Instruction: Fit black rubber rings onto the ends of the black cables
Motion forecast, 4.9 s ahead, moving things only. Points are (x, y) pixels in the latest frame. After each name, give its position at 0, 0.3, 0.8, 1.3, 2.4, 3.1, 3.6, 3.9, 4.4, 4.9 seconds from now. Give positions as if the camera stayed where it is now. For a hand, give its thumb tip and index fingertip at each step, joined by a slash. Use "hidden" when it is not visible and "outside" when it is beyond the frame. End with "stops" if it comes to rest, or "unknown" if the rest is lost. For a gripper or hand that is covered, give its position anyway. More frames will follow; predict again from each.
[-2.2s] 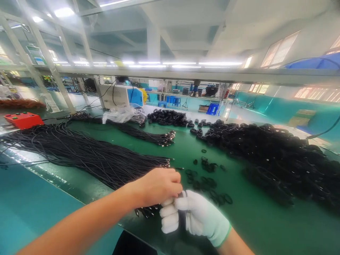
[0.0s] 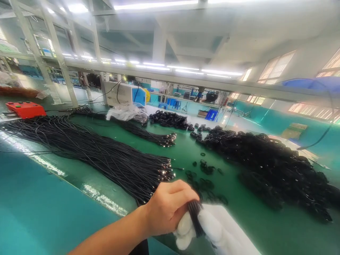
black cable with metal plugs: (195, 216) (193, 206) (192, 196) (189, 195) (185, 199) (216, 180) (204, 179) (200, 183) (204, 185) (186, 190)
left hand: (188, 201)/(202, 202) (182, 193)/(198, 196) (184, 186)/(188, 180) (185, 186)/(184, 185) (177, 187)/(179, 190) (182, 188)/(183, 191) (189, 178)/(186, 182) (192, 183)/(185, 189) (181, 205)/(185, 205) (190, 210)/(192, 186)
right hand: (197, 226)/(185, 213) (200, 216)/(192, 177) (191, 195)/(180, 192) (183, 196)/(177, 192) (182, 199)/(175, 198) (217, 171)/(210, 168) (195, 178)/(195, 171) (198, 180)/(192, 177) (201, 194)/(193, 181) (180, 199)/(184, 171)

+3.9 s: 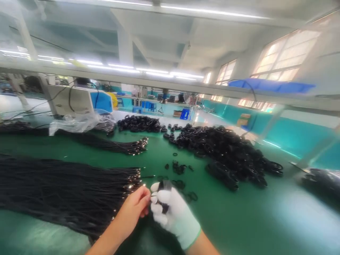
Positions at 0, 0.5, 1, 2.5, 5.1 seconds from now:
black cable with metal plugs: (165, 193) (167, 195) (153, 204) (150, 198) hidden
left hand: (156, 195)/(150, 204) (140, 230)/(146, 227) (153, 231)/(157, 198) (146, 186)/(156, 179) (115, 159)/(117, 154)
right hand: (159, 192)/(156, 188) (161, 208)/(154, 195) (146, 217)/(152, 181) (149, 205)/(145, 190) (165, 205)/(131, 219)

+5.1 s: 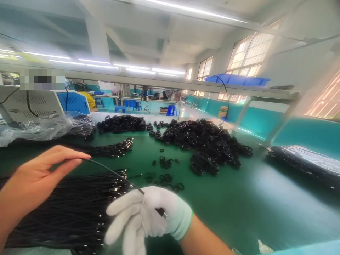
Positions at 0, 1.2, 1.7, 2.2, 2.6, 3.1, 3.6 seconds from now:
black cable with metal plugs: (120, 176) (154, 209) (132, 221) (149, 196) (133, 229) (140, 203) (141, 210)
right hand: (141, 200)/(108, 221) (169, 162)/(170, 167) (134, 209)/(113, 226) (150, 175)/(150, 184) (135, 228)/(110, 237) (133, 196)/(126, 191) (140, 200)/(125, 199)

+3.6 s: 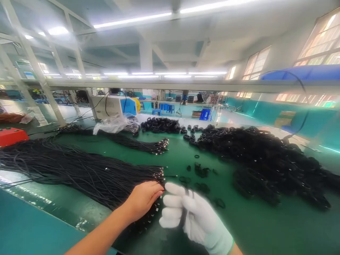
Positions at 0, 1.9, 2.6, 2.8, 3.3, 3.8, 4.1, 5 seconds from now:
black cable with metal plugs: (185, 209) (168, 235) (165, 222) (166, 235) (170, 250) (174, 232) (173, 218) (173, 211)
left hand: (162, 192)/(164, 198) (166, 209)/(159, 210) (163, 219)/(164, 213) (161, 226)/(163, 226) (167, 236)/(181, 233) (164, 214)/(181, 216) (164, 205)/(179, 208) (165, 201)/(168, 199)
right hand: (190, 200)/(174, 193) (162, 227)/(151, 230) (162, 240)/(150, 254) outside outside (182, 249)/(174, 197) (163, 243)/(157, 211) (165, 213)/(162, 212)

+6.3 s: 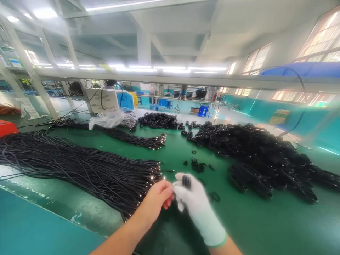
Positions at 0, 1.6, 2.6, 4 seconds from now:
black cable with metal plugs: (186, 183) (183, 202) (174, 193) (168, 190)
left hand: (174, 188)/(171, 195) (167, 201)/(169, 209) (168, 181)/(178, 179) (161, 186)/(169, 179)
right hand: (173, 186)/(177, 178) (176, 220)/(173, 195) (182, 184)/(166, 190) (167, 201)/(163, 187)

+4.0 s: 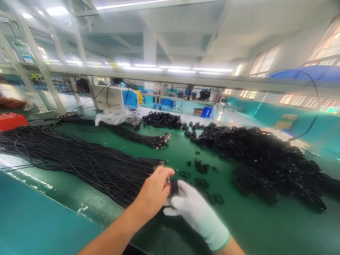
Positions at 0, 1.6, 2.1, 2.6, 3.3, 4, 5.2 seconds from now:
black cable with metal plugs: hidden hidden (123, 160) (147, 167) (182, 192) (199, 205) (187, 211)
left hand: (167, 184)/(175, 178) (115, 165)/(117, 165) (121, 161)/(123, 161) (137, 164)/(145, 164) (179, 180)/(181, 185) unknown

